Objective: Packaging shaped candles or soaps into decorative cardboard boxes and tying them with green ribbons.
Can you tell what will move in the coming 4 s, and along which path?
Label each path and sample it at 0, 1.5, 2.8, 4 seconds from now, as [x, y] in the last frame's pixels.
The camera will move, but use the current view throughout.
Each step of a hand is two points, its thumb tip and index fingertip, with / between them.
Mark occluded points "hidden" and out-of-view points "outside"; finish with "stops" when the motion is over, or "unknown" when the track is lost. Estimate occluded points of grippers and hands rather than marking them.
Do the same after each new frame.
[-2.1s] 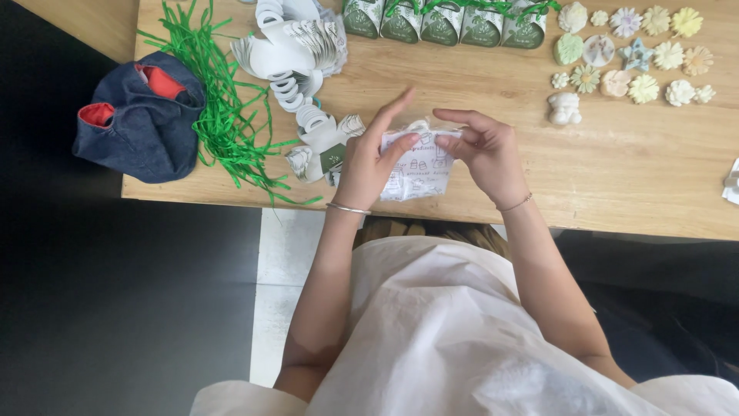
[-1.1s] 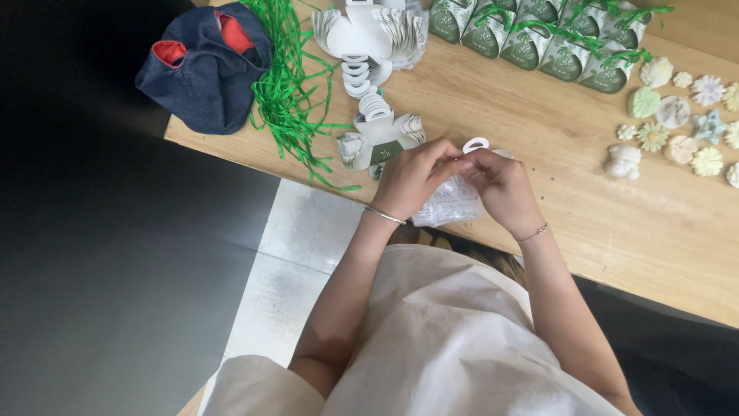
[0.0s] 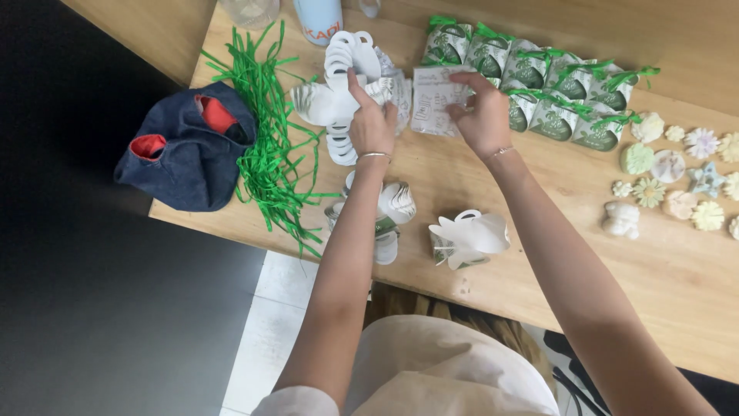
green and white cardboard gift box: [468, 239] [469, 228] [380, 227] [392, 217]
large stack of flat box templates: [344, 99] [359, 96] stops
left hand: [390, 105]/[345, 71] [376, 214]/[374, 218] [369, 235]/[320, 186] [361, 223]/[372, 206]
right hand: [451, 109]/[456, 79] [509, 218]/[507, 207] [411, 206]/[396, 193] [394, 211]/[410, 185]

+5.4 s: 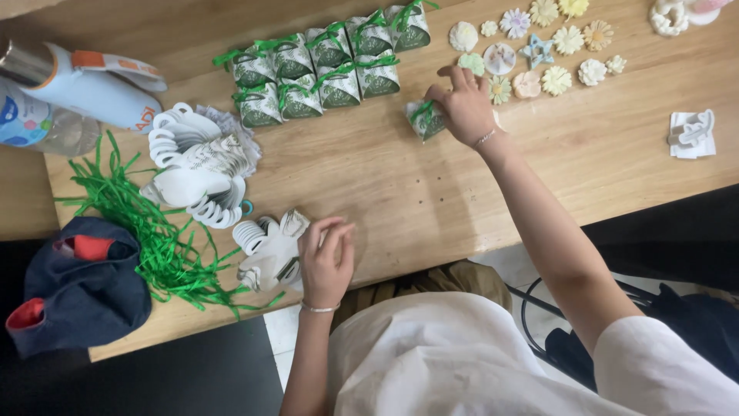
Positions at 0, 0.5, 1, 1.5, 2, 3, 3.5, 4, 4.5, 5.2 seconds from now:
green and white cardboard gift box: [426, 120] [374, 210] [373, 206] [375, 207] [369, 197] [374, 229] [372, 233] [378, 226] [343, 251] [343, 251]
green ribbon: [424, 112] [374, 204] [373, 198] [371, 201] [361, 184] [369, 223] [363, 230] [403, 187] [357, 210] [315, 282]
left hand: [349, 239]/[350, 226] [375, 220]/[366, 221] [386, 224]/[370, 221] [374, 226]/[368, 225] [334, 214]/[322, 198] [389, 232]/[369, 196] [387, 237]/[374, 205] [388, 239]/[371, 197] [361, 220]/[351, 199] [305, 276]/[298, 272]
right hand: [436, 106]/[429, 100] [388, 205]/[372, 204] [386, 224]/[384, 182] [380, 226]/[376, 189] [373, 213]/[376, 186] [384, 227]/[373, 219] [374, 237]/[374, 229] [432, 153]/[427, 156] [371, 202]/[368, 202] [321, 245]/[317, 251]

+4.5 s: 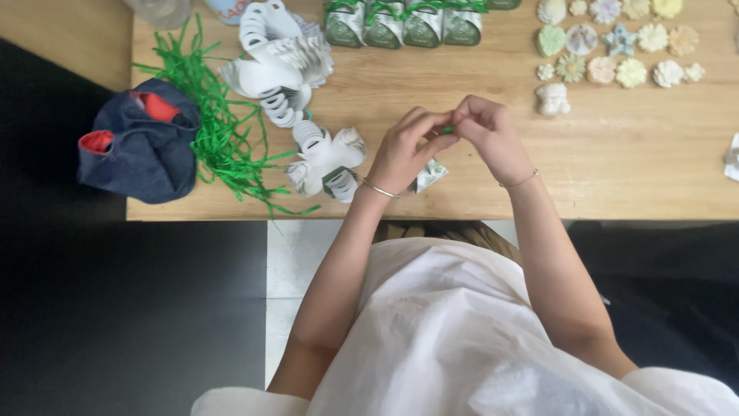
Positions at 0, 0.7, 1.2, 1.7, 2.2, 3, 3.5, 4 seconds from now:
green and white cardboard gift box: [428, 173] [428, 173] [428, 173] [428, 173] [428, 173] [434, 163] [456, 154] [451, 151]
green ribbon: [446, 129] [389, 183] [271, 134] hidden hidden hidden hidden hidden
left hand: [449, 137]/[448, 113] [383, 173]/[376, 170] [204, 111]/[197, 118] unknown
right hand: [460, 125]/[459, 124] [408, 148]/[401, 153] [340, 154]/[326, 151] [389, 158]/[378, 158] [457, 135]/[452, 129] [431, 184]/[429, 149] [465, 147]/[466, 141] [490, 143]/[501, 145]

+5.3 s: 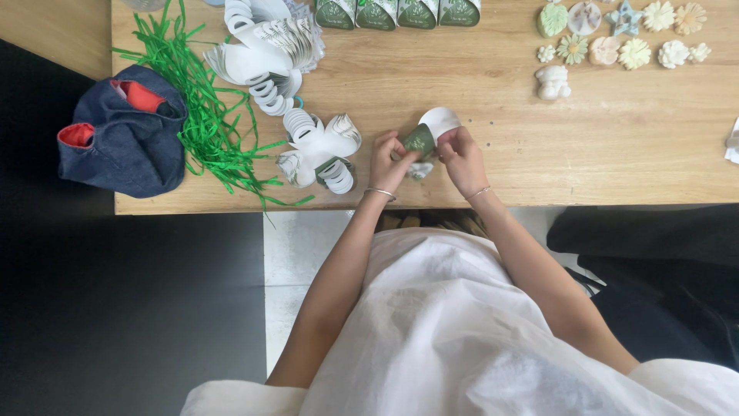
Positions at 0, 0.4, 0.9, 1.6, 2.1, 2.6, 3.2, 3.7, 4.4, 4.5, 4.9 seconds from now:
green and white cardboard gift box: [425, 142] [425, 148] [402, 142] [411, 140] [418, 161] stops
printed paper and clear plastic wrapper: hidden hidden [416, 153] [453, 119] [447, 128] [454, 120] [451, 125] [421, 125] [404, 108] [406, 110] [413, 124]
small white figurine candle: hidden hidden hidden hidden [456, 136] [463, 123] [464, 128] [435, 121] [408, 89] [410, 96] [423, 121]
left hand: [415, 151]/[402, 156] [415, 169]/[418, 150] [377, 141]/[386, 148] [405, 127]/[366, 115] [434, 133]/[427, 119] [415, 119]/[426, 129] [427, 137]/[415, 119] [425, 123]/[426, 105] [401, 98]/[393, 87] [396, 101]/[396, 94] [404, 116]/[413, 122]
right hand: [441, 144]/[441, 143] [443, 149]/[436, 141] [414, 168]/[425, 131] [453, 113]/[460, 109] [467, 105]/[452, 107] [486, 89]/[470, 101] [483, 83]/[481, 109] [437, 80]/[436, 76] [460, 118]/[445, 109] [455, 126]/[441, 114] [440, 138]/[433, 135]

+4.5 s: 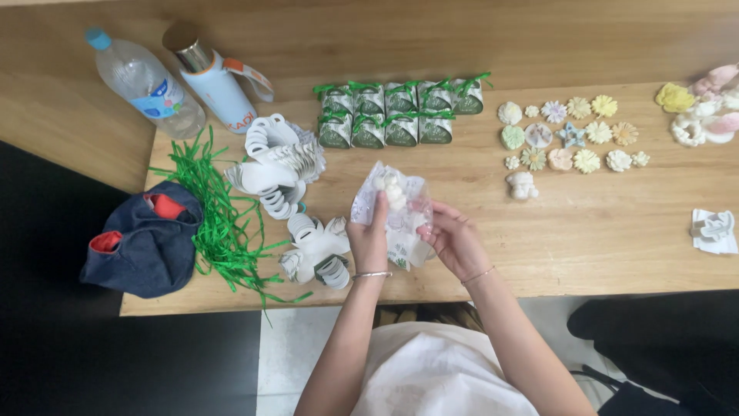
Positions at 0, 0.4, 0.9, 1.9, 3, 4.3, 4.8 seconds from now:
printed paper and clear plastic wrapper: [391, 202] [399, 212] [351, 201] [365, 223] [370, 225] [402, 226] [407, 219]
small white figurine candle: [394, 191] [407, 210] [439, 199] [445, 179] [456, 184] [530, 179] [530, 176]
left hand: [382, 196]/[383, 190] [390, 207]/[399, 211] [332, 196]/[339, 189] [347, 211]/[354, 206] [355, 213]/[361, 208] [390, 226]/[375, 202] [402, 225]/[373, 184]
right hand: [435, 214]/[422, 203] [424, 223]/[418, 220] [451, 203]/[432, 193] [445, 196]/[455, 176] [492, 180]/[458, 173] [541, 175]/[547, 179] [425, 221]/[429, 204]

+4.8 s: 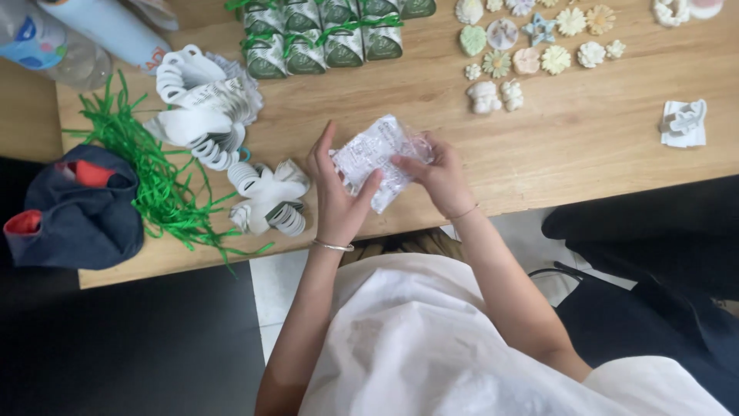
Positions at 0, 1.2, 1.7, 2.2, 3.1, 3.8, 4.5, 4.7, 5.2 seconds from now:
large stack of flat box templates: [201, 110] [201, 110] [201, 110] [172, 113] [162, 98] [168, 102] [189, 117] stops
green and white cardboard gift box: [374, 184] [374, 184] [374, 184] [374, 184] [374, 184] [374, 184] [353, 177] [329, 146] [274, 198]
printed paper and clear plastic wrapper: [379, 161] [320, 198] [312, 148] [270, 85] [221, 90] hidden hidden hidden hidden
left hand: [373, 168]/[335, 124] [302, 177]/[283, 171] [244, 128]/[247, 136] [205, 92]/[146, 83] [152, 94]/[116, 93] [209, 128]/[153, 117] [255, 225]/[244, 207] [260, 230]/[240, 213] [248, 234]/[234, 218]
right hand: [399, 161]/[403, 141] [334, 166]/[337, 166] [329, 112]/[336, 120] [281, 46]/[290, 52] [226, 64]/[232, 59] [363, 131]/[366, 125] [366, 154]/[367, 145] [339, 123]/[340, 113] [280, 188]/[280, 173]

